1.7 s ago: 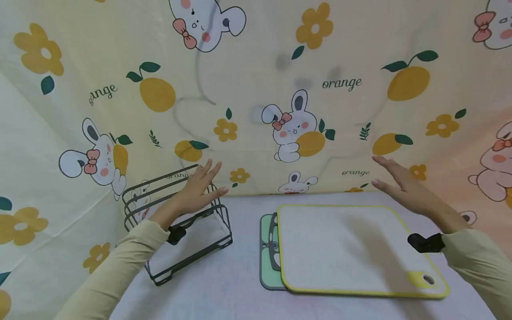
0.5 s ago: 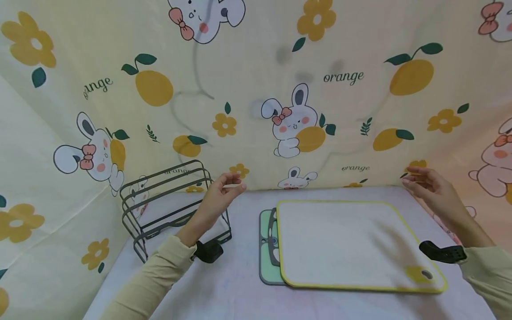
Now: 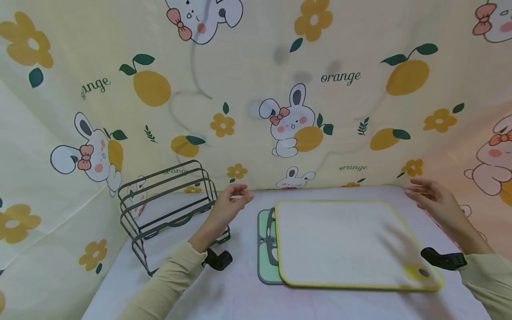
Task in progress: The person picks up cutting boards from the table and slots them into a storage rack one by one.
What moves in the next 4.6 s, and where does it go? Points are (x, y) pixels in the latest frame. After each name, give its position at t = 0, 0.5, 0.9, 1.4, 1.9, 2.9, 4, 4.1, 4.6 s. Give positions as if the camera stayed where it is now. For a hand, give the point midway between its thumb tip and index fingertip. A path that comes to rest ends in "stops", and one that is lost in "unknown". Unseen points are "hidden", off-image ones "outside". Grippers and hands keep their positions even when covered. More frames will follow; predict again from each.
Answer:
left hand: (255, 191) (263, 202) (269, 211) (273, 223) (278, 231) (288, 239) (284, 235) stops
right hand: (414, 188) (413, 201) (413, 208) (414, 221) (412, 230) (414, 239) stops

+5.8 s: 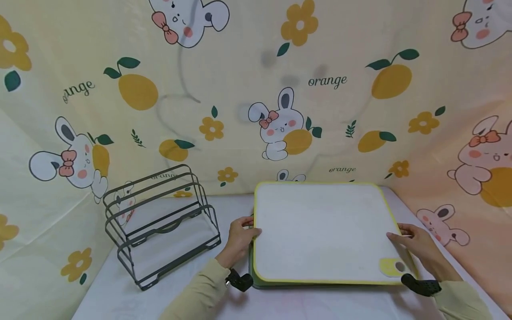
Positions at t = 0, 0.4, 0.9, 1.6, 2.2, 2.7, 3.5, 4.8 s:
white cutting board with yellow rim: (326, 232) (320, 226) (317, 221) (315, 210) (305, 194) (288, 182) (251, 160) (172, 130)
left hand: (263, 225) (256, 219) (251, 215) (243, 207) (228, 195) (207, 188) (167, 171) (78, 158)
right hand: (397, 228) (395, 222) (394, 217) (394, 205) (387, 190) (375, 177) (344, 155) (278, 120)

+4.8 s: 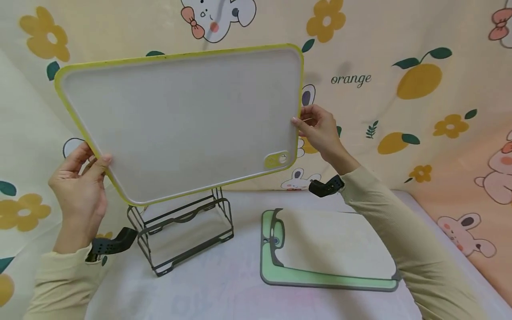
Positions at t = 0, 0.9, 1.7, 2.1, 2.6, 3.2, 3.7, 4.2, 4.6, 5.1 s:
white cutting board with yellow rim: (194, 124) (151, 114) (140, 126) (144, 137) (150, 149) (155, 164) (159, 175) (162, 182) stops
left hand: (109, 147) (67, 142) (62, 156) (70, 165) (80, 178) (90, 190) (95, 202) (100, 209) (102, 211) (102, 212)
right hand: (299, 117) (261, 106) (241, 115) (240, 125) (239, 135) (240, 147) (241, 156) (241, 161) stops

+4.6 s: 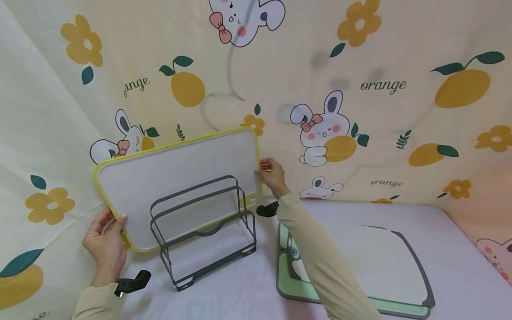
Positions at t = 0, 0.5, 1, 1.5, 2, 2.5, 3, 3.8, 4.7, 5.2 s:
left hand: (126, 210) (126, 212) (121, 209) (132, 193) (167, 182) (202, 176) (230, 180) (271, 204) (294, 227) (295, 239)
right hand: (262, 167) (262, 166) (266, 163) (273, 154) (288, 150) (321, 152) (358, 161) (395, 195) (409, 228) (416, 246)

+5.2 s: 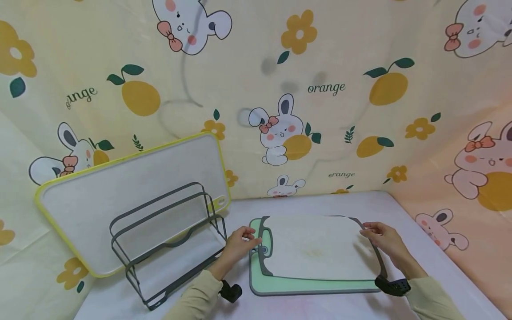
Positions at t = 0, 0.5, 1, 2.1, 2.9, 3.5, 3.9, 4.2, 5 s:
white cutting board with gray handle and corners: (320, 248) (320, 248) (319, 247) (319, 246) (319, 245) (318, 241) (317, 238) (316, 234) (315, 222)
left hand: (263, 236) (265, 244) (266, 244) (267, 242) (265, 243) (264, 240) (263, 236) (260, 231) (254, 222)
right hand: (367, 228) (375, 240) (375, 243) (375, 244) (374, 242) (376, 236) (379, 233) (378, 228) (378, 210)

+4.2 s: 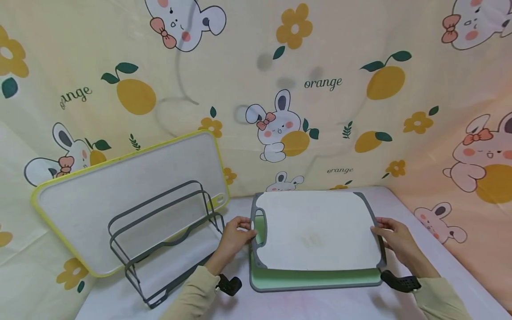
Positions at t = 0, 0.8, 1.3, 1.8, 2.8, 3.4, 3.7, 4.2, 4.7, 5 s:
white cutting board with gray handle and corners: (314, 230) (313, 218) (309, 209) (299, 199) (270, 182) (240, 172) (225, 168) (199, 166) (173, 160) (158, 162)
left hand: (259, 228) (252, 219) (247, 213) (236, 206) (203, 191) (172, 185) (156, 184) (128, 185) (98, 185) (84, 188)
right hand: (377, 223) (377, 206) (374, 197) (367, 187) (341, 169) (316, 156) (304, 149) (282, 142) (260, 134) (247, 134)

